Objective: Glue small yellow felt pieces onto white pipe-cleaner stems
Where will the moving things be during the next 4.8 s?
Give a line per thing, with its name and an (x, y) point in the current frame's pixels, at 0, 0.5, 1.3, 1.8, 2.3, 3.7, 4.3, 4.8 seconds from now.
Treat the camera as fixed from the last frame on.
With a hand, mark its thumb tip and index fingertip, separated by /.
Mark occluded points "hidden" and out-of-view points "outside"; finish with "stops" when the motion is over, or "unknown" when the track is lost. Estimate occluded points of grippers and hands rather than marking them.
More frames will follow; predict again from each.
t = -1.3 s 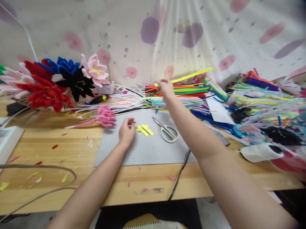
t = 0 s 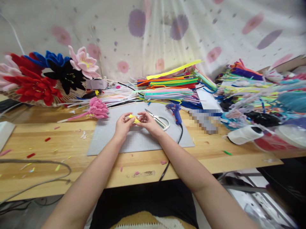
white-handled scissors: (158, 120) (158, 120) (158, 120) (158, 120) (155, 118) (148, 113) (142, 114) (144, 112)
small yellow felt strip: (134, 118) (134, 118) (134, 115) (125, 117) (125, 120) (140, 121) (138, 122) (134, 119)
left hand: (137, 118)/(133, 114) (134, 116)/(131, 115) (135, 114)/(135, 114) (127, 111)/(128, 112) (127, 113)/(128, 116) (139, 125)/(138, 119) (137, 118)/(139, 119) (135, 116)/(134, 120)
right hand: (136, 124)/(138, 115) (135, 124)/(137, 113) (134, 120)/(135, 123) (148, 118)/(148, 117) (155, 119)/(159, 119) (142, 118)/(149, 115) (138, 119)/(145, 115) (140, 116)/(145, 115)

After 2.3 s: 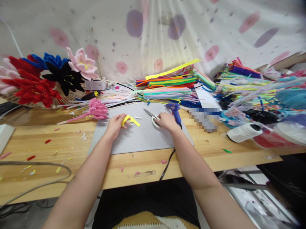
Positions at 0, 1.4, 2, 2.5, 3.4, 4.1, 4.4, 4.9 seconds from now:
white-handled scissors: (155, 118) (147, 113) (142, 114) (144, 112) (141, 122) stops
small yellow felt strip: (125, 120) (139, 121) (138, 122) (134, 119) (120, 119) stops
left hand: (127, 113)/(128, 116) (138, 125)/(137, 119) (137, 118)/(138, 119) (135, 116)/(133, 120) (121, 112)/(122, 116) stops
right hand: (155, 119)/(158, 119) (142, 118)/(149, 115) (137, 119)/(144, 115) (139, 116)/(144, 115) (140, 114)/(141, 132) stops

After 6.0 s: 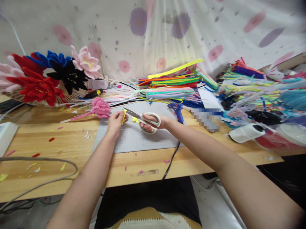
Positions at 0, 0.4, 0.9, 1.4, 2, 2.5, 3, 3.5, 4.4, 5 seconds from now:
white-handled scissors: (142, 120) (142, 108) (139, 105) (140, 102) (139, 106) (155, 119) (153, 120) (153, 120) (151, 118) (154, 118)
small yellow felt strip: (124, 116) (128, 119) (129, 120) (134, 117) (126, 113) (128, 118) (130, 119) stops
left hand: (126, 110)/(125, 114) (131, 113)/(130, 117) (129, 113)/(134, 116) (130, 113)/(135, 113) (128, 112)/(128, 113) (133, 122)/(133, 120) (133, 123)/(134, 121) stops
right hand: (141, 112)/(142, 127) (134, 114)/(138, 116) (132, 115)/(136, 111) (133, 109)/(137, 106) (131, 113)/(137, 111) (156, 121)/(156, 130) (155, 121)/(155, 130) (153, 114)/(158, 119) (152, 119)/(155, 126) (154, 123)/(156, 125)

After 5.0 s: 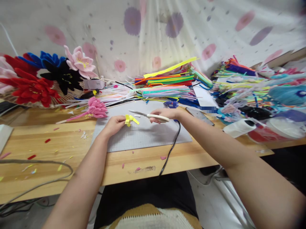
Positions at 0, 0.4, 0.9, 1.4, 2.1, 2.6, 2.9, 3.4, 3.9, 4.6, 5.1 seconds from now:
white-handled scissors: (150, 116) (149, 121) (148, 121) (138, 108) (135, 106) (138, 104) (139, 105) (154, 119) (153, 119) (151, 120) (150, 114)
right hand: (149, 121)/(152, 123) (149, 129)/(152, 129) (149, 128)/(151, 126) (129, 119)/(136, 113) (130, 117)/(134, 112) (129, 113)/(136, 108) (133, 115)/(138, 111) (154, 123)/(156, 129) (153, 121)/(156, 130) (150, 123)/(154, 130) (149, 114)/(154, 124)

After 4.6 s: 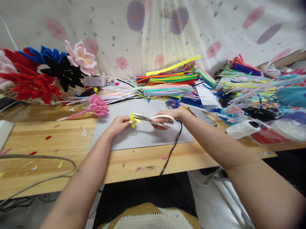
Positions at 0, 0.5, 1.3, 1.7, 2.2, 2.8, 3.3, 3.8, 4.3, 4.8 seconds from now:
white-handled scissors: (153, 120) (153, 113) (151, 110) (153, 111) (152, 110) (156, 113) stops
small yellow felt strip: (132, 118) (133, 119) (122, 113) (120, 113) (125, 114) (130, 116) (131, 115) (133, 113) stops
left hand: (135, 122)/(136, 124) (133, 124)/(135, 126) (122, 112)/(124, 110) (120, 113)/(122, 108) (130, 117)/(129, 116) (133, 120)/(132, 123) (134, 120)/(133, 120) (135, 118)/(131, 115) (135, 118)/(130, 116) (135, 118)/(134, 113)
right hand: (152, 122)/(156, 130) (151, 113)/(155, 123) (152, 115)/(157, 114) (154, 114)/(158, 112) (154, 114)/(157, 112) (130, 120)/(133, 111) (131, 119)/(135, 110) (131, 115)/(138, 109) stops

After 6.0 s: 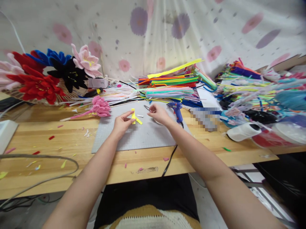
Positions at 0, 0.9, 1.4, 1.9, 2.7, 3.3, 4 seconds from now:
white-handled scissors: (154, 113) (157, 120) (152, 118) (152, 118) (157, 112) stops
left hand: (137, 120)/(135, 111) (138, 121)/(136, 111) (138, 121)/(136, 112) (139, 121)/(137, 112) (137, 120)/(133, 110) (137, 120)/(133, 111) (133, 119)/(127, 109)
right hand: (147, 114)/(149, 111) (159, 127)/(159, 125) (155, 124)/(157, 124) (154, 125)/(157, 124) (158, 115)/(159, 110) (134, 114)/(137, 109) (132, 122)/(137, 115)

